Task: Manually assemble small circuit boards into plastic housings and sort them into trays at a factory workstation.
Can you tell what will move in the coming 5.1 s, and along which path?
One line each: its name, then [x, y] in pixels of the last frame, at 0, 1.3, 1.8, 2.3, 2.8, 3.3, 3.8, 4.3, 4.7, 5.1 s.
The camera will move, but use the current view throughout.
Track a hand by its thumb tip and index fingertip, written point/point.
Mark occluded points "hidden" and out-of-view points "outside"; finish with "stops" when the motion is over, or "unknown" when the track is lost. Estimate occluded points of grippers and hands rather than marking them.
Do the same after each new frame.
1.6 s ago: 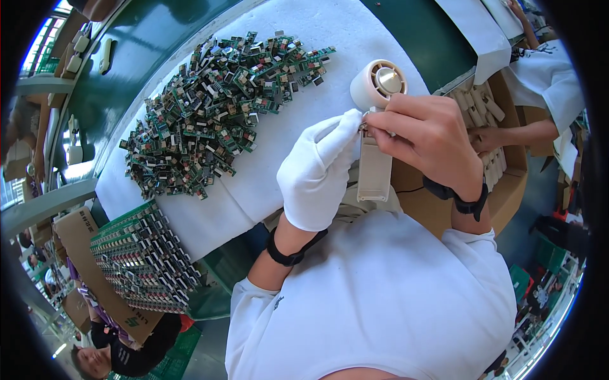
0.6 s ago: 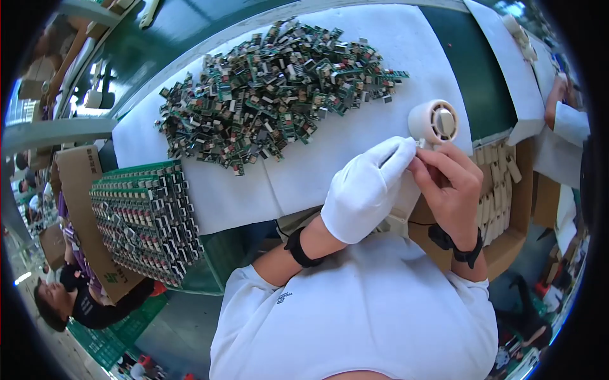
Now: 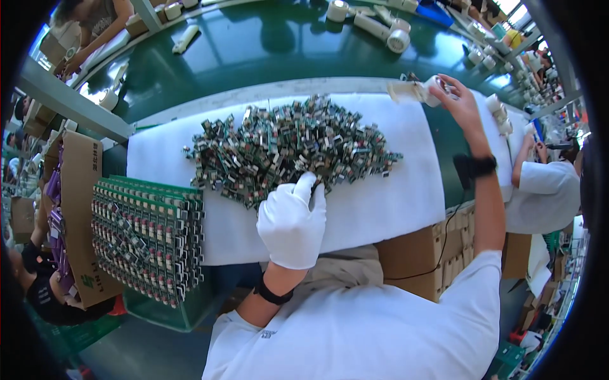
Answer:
cream handheld fan housing: [423, 92] [309, 57] stops
cream handheld fan housing: [388, 34] [423, 197] [412, 203] [414, 201] [412, 210] [409, 212] [407, 214] [406, 211] stops
small green circuit board: [408, 78] hidden hidden hidden hidden [315, 58] stops
small green circuit board: hidden hidden [376, 251] [376, 228] [388, 210] [385, 212] [389, 215] [389, 208] [384, 208] [384, 203]
left hand: [316, 186]/[310, 174] [349, 215]/[357, 200] [386, 251]/[390, 239] [386, 239]/[390, 221] [381, 217]/[394, 196] [385, 218]/[394, 197] [385, 221]/[397, 204] [386, 216]/[396, 196] [383, 215]/[389, 199] [383, 211]/[387, 195]
right hand: [431, 90]/[435, 79] [434, 196]/[435, 165] [404, 222]/[400, 206] [400, 210]/[398, 199] [402, 213]/[401, 204] [402, 219]/[403, 210] [398, 222]/[400, 213] [404, 217]/[406, 205] [389, 244]/[387, 234] [401, 219]/[404, 211]

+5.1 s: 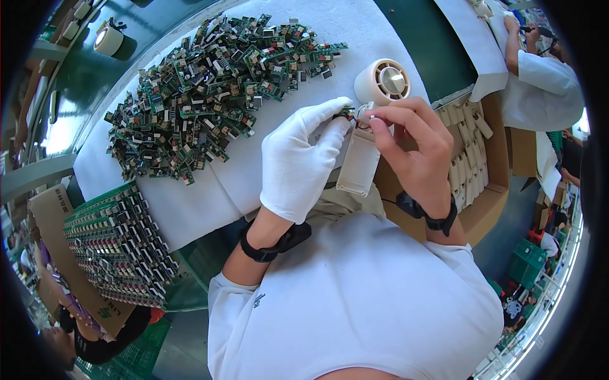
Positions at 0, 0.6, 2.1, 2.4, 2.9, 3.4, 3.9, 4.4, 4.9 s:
cream handheld fan housing: [370, 116] [371, 116] [370, 119] [368, 122] [372, 119] outside outside stops
small green circuit board: [346, 113] [349, 115] [357, 125] [356, 130] [352, 62] outside [136, 3] stops
small green circuit board: hidden hidden hidden hidden hidden hidden hidden [300, 112] [323, 122]
left hand: [341, 125]/[340, 102] [340, 128]/[341, 102] [341, 144]/[354, 109] [345, 147]/[357, 115] [351, 141]/[354, 115] [268, 112]/[254, 86] [275, 119]/[272, 83] [304, 138]/[314, 92] [296, 132]/[295, 109]
right hand: [368, 130]/[367, 119] [366, 125]/[373, 112] [362, 137]/[359, 120] [359, 140]/[358, 121] [363, 134]/[364, 107] outside outside outside outside

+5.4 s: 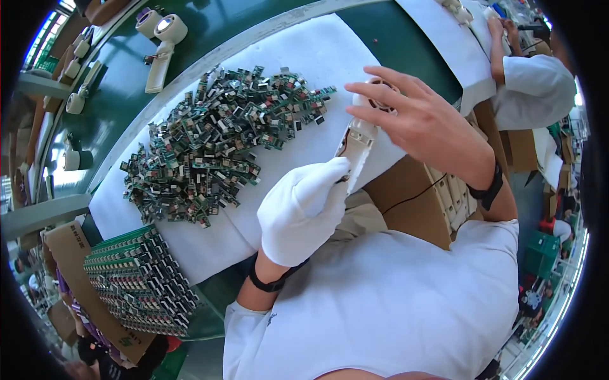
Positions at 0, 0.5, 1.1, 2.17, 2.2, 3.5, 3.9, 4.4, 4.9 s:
cream handheld fan housing: [364, 128] [366, 122] [365, 121] [365, 138] [365, 141] [365, 166] [364, 165] [360, 165] [357, 167]
small green circuit board: [343, 178] [343, 181] [343, 185] [325, 151] [327, 150] [348, 174] [346, 170] stops
left hand: [328, 180]/[331, 160] [336, 189]/[346, 167] [343, 189]/[353, 168] [327, 168]/[319, 138] [328, 169]/[320, 139] [339, 191]/[343, 166] [336, 187]/[337, 159] stops
right hand: [388, 124]/[361, 115] [356, 155]/[339, 139] [367, 143]/[340, 137] [356, 141]/[352, 135] [357, 145]/[353, 138] [357, 180]/[356, 174] [363, 186]/[355, 174] [365, 169]/[356, 161] [361, 172]/[352, 165]

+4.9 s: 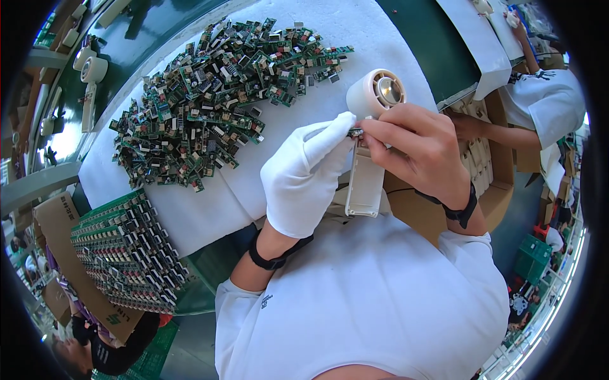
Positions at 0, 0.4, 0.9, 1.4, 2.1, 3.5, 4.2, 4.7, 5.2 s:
cream handheld fan housing: [371, 131] [368, 131] [370, 126] [372, 76] [113, 31] stops
cream handheld fan housing: hidden hidden hidden outside outside [402, 101] [393, 95] [380, 116] [387, 112]
small green circuit board: [355, 132] [357, 134] [359, 132] [364, 76] outside hidden hidden hidden hidden
small green circuit board: hidden hidden hidden hidden hidden [290, 158] [314, 139] [338, 118] [351, 122]
left hand: [343, 146]/[349, 116] [344, 150]/[351, 120] [348, 156]/[355, 120] [232, 167]/[206, 154] [233, 165]/[211, 160] [291, 152]/[284, 139] [306, 146]/[310, 121] [335, 133]/[328, 102] [341, 133]/[342, 108]
right hand: [375, 137]/[367, 127] [368, 141]/[363, 132] [360, 143]/[358, 130] [380, 59]/[365, 18] outside [380, 117]/[364, 100] [371, 102]/[364, 92] [360, 135]/[358, 124] [364, 133]/[364, 124]

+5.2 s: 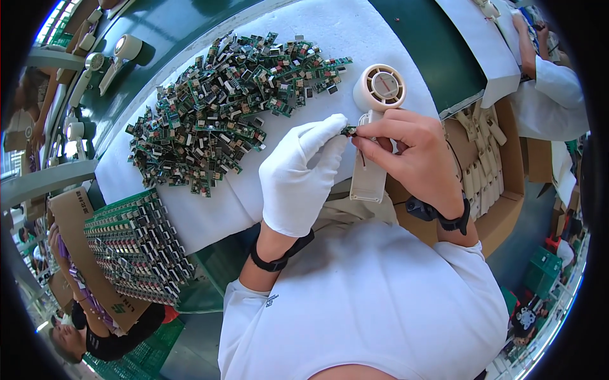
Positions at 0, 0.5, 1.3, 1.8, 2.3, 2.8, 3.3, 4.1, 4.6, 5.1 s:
cream handheld fan housing: [375, 122] [374, 128] [364, 120] [361, 122] [360, 121] [355, 124] [358, 121] [362, 122] [353, 121] [246, 2]
small green circuit board: [348, 131] [352, 134] [354, 121] [342, 117] [346, 117] [353, 122] [355, 129] [351, 127] [351, 142] outside
left hand: [339, 142]/[339, 118] [343, 149]/[345, 125] [346, 140]/[345, 118] [338, 132]/[329, 111] [337, 132]/[331, 111] [341, 139]/[337, 114] [342, 151]/[344, 126] [337, 140]/[336, 123] [326, 158]/[320, 133] [231, 184]/[205, 177]
right hand: [362, 142]/[362, 133] [363, 146]/[364, 137] [360, 143]/[355, 127] [362, 163]/[347, 158] [354, 155]/[353, 146] [364, 129]/[362, 118] [358, 140]/[357, 129] [362, 135]/[360, 123] [378, 136]/[373, 100] outside

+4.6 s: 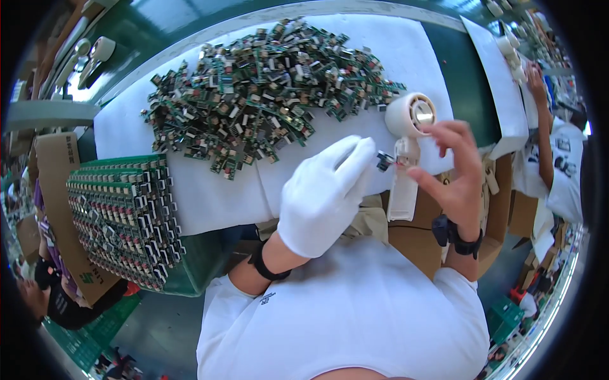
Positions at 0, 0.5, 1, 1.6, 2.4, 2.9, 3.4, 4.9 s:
cream handheld fan housing: [407, 144] [390, 6] outside stops
cream handheld fan housing: hidden outside outside outside [408, 156] [412, 156] [412, 153] [407, 164]
small green circuit board: [384, 161] [409, 23] outside hidden hidden hidden hidden hidden
small green circuit board: hidden hidden hidden hidden hidden [333, 174] [376, 151] [400, 159]
left hand: [362, 170]/[367, 146] [253, 171]/[231, 156] [255, 174]/[244, 153] [253, 183]/[256, 157] [333, 179]/[339, 160] [338, 179]/[342, 158] [379, 167]/[378, 147] [388, 174]/[403, 152]
right hand: [411, 163]/[418, 130] [426, 18]/[415, 2] outside outside [454, 154]/[435, 145] [401, 168]/[393, 151] [400, 162]/[402, 145] [402, 173]/[404, 164]

